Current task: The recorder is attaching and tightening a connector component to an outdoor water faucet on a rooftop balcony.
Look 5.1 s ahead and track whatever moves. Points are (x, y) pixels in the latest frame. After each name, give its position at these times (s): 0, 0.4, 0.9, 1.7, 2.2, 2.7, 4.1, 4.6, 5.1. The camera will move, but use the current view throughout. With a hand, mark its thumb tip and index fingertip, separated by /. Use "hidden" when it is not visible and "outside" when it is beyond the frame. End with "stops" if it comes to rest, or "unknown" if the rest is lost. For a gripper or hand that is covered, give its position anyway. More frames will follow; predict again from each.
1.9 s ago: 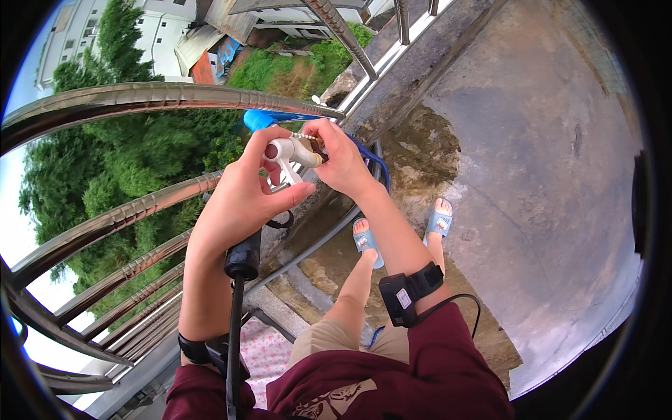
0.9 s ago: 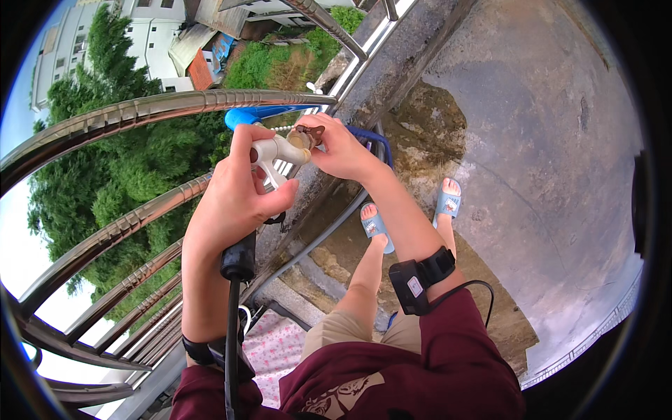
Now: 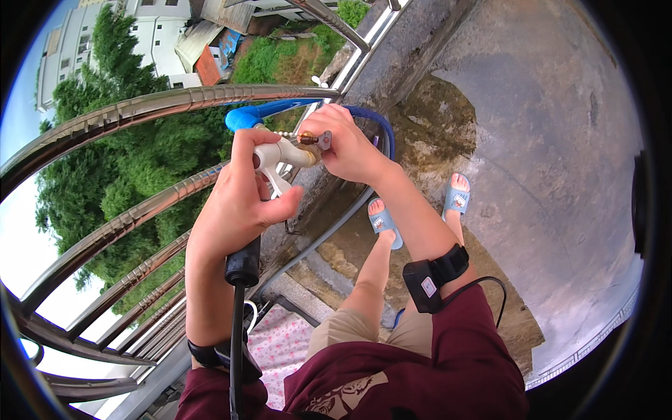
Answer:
metal clamp connector with blue hose: (313, 142) (306, 141) (296, 140) (302, 144) (292, 135) (288, 138) (283, 137) (290, 138) (289, 131)
left hand: (294, 186)/(270, 140) (279, 177)/(259, 132) (269, 158)/(245, 117) (265, 167)/(243, 125) (257, 157)/(237, 117) (254, 160)/(238, 120) (254, 156)/(233, 120) (253, 176)/(236, 108) (259, 158)/(232, 104)
right hand: (317, 142)/(303, 135) (310, 142)/(305, 129) (289, 151)/(285, 136) (296, 156)/(295, 129) (272, 155)/(286, 115) (269, 153)/(274, 126) (277, 153)/(283, 141) (277, 149)/(287, 117) (277, 157)/(290, 117)

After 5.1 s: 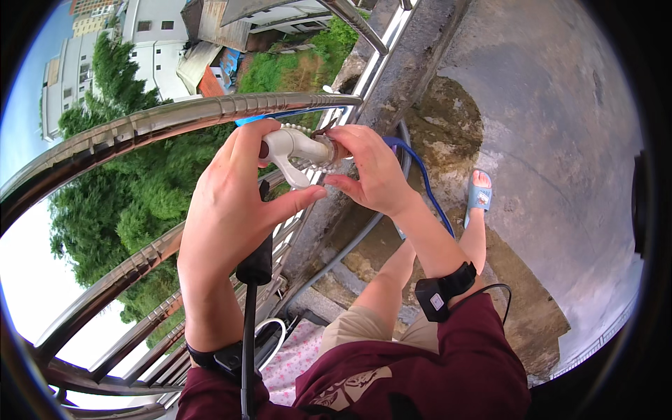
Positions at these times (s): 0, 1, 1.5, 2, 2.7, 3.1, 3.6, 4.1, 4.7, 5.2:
metal clamp connector with blue hose: (335, 151) (323, 148) (315, 153) (323, 155) (329, 159) (343, 155) (319, 148) (314, 147) (311, 151) (320, 151)
left hand: (314, 186)/(277, 125) (288, 159)/(263, 140) (275, 158)/(264, 138) (243, 171)/(247, 135) (273, 183)/(260, 146) (288, 172)/(271, 136) (280, 149)/(271, 126) (268, 156)/(260, 120) (266, 159)/(257, 129) (272, 158)/(262, 128)
right hand: (322, 179)/(336, 136) (311, 165)/(316, 131) (313, 156)/(313, 140) (312, 173)/(315, 141) (333, 174)/(328, 143) (338, 174)/(341, 128) (309, 165)/(317, 129) (299, 165)/(309, 128) (305, 172)/(296, 148) (311, 176)/(311, 132)

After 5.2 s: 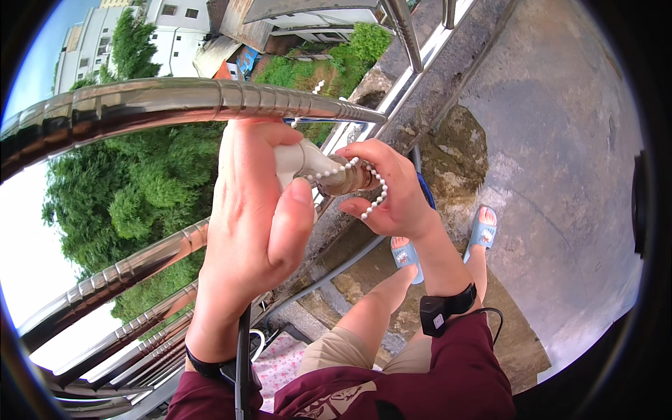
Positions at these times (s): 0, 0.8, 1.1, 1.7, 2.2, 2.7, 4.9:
metal clamp connector with blue hose: (353, 176) (338, 174) (352, 178) (342, 176) (344, 174) (341, 174) (385, 203)
white bead chain: (354, 164) (354, 164) (354, 164) (354, 164) (354, 164) (354, 164) (348, 215)
left hand: (297, 182)/(285, 134) (283, 180)/(273, 130) (294, 182)/(286, 131) (299, 176)/(284, 126) (306, 180)/(288, 129) (281, 179)/(272, 133) (273, 247)/(288, 238)
right hand: (335, 205)/(346, 150) (333, 185)/(319, 161) (345, 202)/(335, 151) (323, 200)/(345, 139) (340, 171)/(353, 150) (338, 187)/(341, 176) (351, 217)/(341, 198)

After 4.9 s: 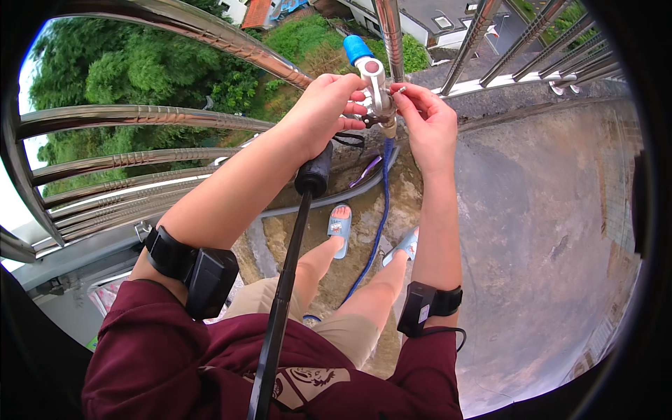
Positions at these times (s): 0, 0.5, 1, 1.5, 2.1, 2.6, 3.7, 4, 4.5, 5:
white bead chain: (391, 97) (377, 107) (390, 122) (390, 94) (410, 89) (420, 96) (402, 80) (409, 91) (365, 31) (394, 65)
left hand: (360, 77)/(362, 82) (357, 97)/(361, 95) (356, 149)/(381, 137) (362, 82)/(375, 86) (382, 93)/(389, 94) (384, 92)/(397, 93) (390, 81)/(395, 74) (383, 82)/(383, 76) (381, 37)/(380, 35) (390, 63)/(385, 65)
right hand: (401, 90)/(398, 83) (413, 90)/(410, 83) (412, 106)/(398, 81) (394, 83)/(377, 71) (410, 93)/(400, 79) (440, 91)/(442, 87) (409, 82)/(400, 71) (422, 78)/(415, 79) (403, 79)/(398, 77) (405, 85)/(406, 77)

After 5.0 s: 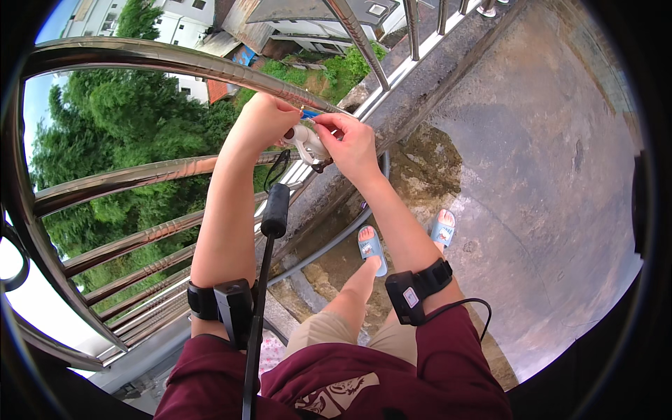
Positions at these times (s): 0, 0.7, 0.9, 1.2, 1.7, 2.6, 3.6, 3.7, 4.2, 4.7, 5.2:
white bead chain: (302, 111) (312, 118) (314, 118) (316, 112) (319, 121) (328, 115) (313, 120) (314, 118) (327, 118) (339, 114) (339, 114)
left hand: (296, 114)/(297, 116) (300, 117)/(300, 117) (303, 114)/(302, 110) (317, 111)/(312, 110) (306, 120)/(302, 118) (308, 114)/(300, 110) (308, 110)/(303, 105) (309, 108)/(304, 102) (314, 111)/(308, 104) (302, 104)/(293, 98) (304, 110)/(306, 115)
right hand: (318, 124)/(316, 115) (316, 121)/(316, 113) (316, 120)/(313, 110) (315, 116)/(313, 111) (330, 118)/(326, 115) (340, 111)/(342, 111) (317, 125)/(316, 122) (313, 126)/(315, 123) (323, 117)/(327, 111) (359, 137)/(350, 121) (322, 149)/(329, 128)

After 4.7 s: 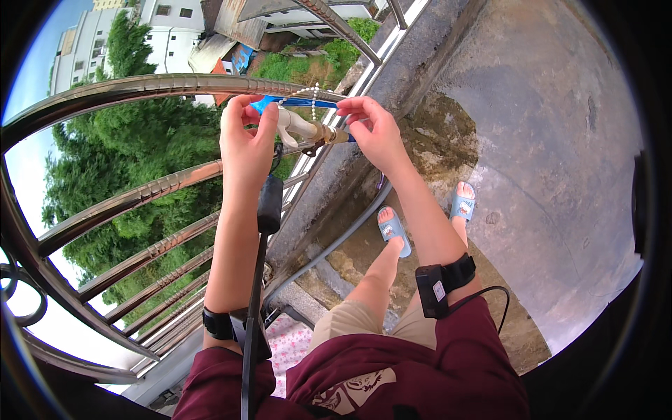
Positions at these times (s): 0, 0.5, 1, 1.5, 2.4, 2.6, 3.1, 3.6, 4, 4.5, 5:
metal clamp connector with blue hose: (330, 135) (319, 140) (313, 133) (312, 133) (295, 118) (297, 117) (306, 130) (296, 123) (297, 127) (300, 130) (307, 126)
left hand: (273, 101)/(265, 96) (278, 106)/(284, 110) (271, 106)/(282, 112) (270, 106)/(279, 111) (261, 107)/(264, 93) (261, 100)/(265, 86) (284, 120)/(271, 113) (273, 125)/(266, 108) (272, 129)/(263, 115) (276, 128)/(265, 118) (298, 140)/(277, 117)
right hand: (347, 122)/(335, 107) (313, 140)/(314, 118) (310, 146)/(311, 118) (317, 143)/(311, 117) (304, 131)/(298, 104) (304, 131)/(299, 104) (302, 136)/(308, 115) (287, 131)/(297, 116) (284, 144)/(287, 131) (289, 144)/(303, 115) (300, 148)/(306, 115)

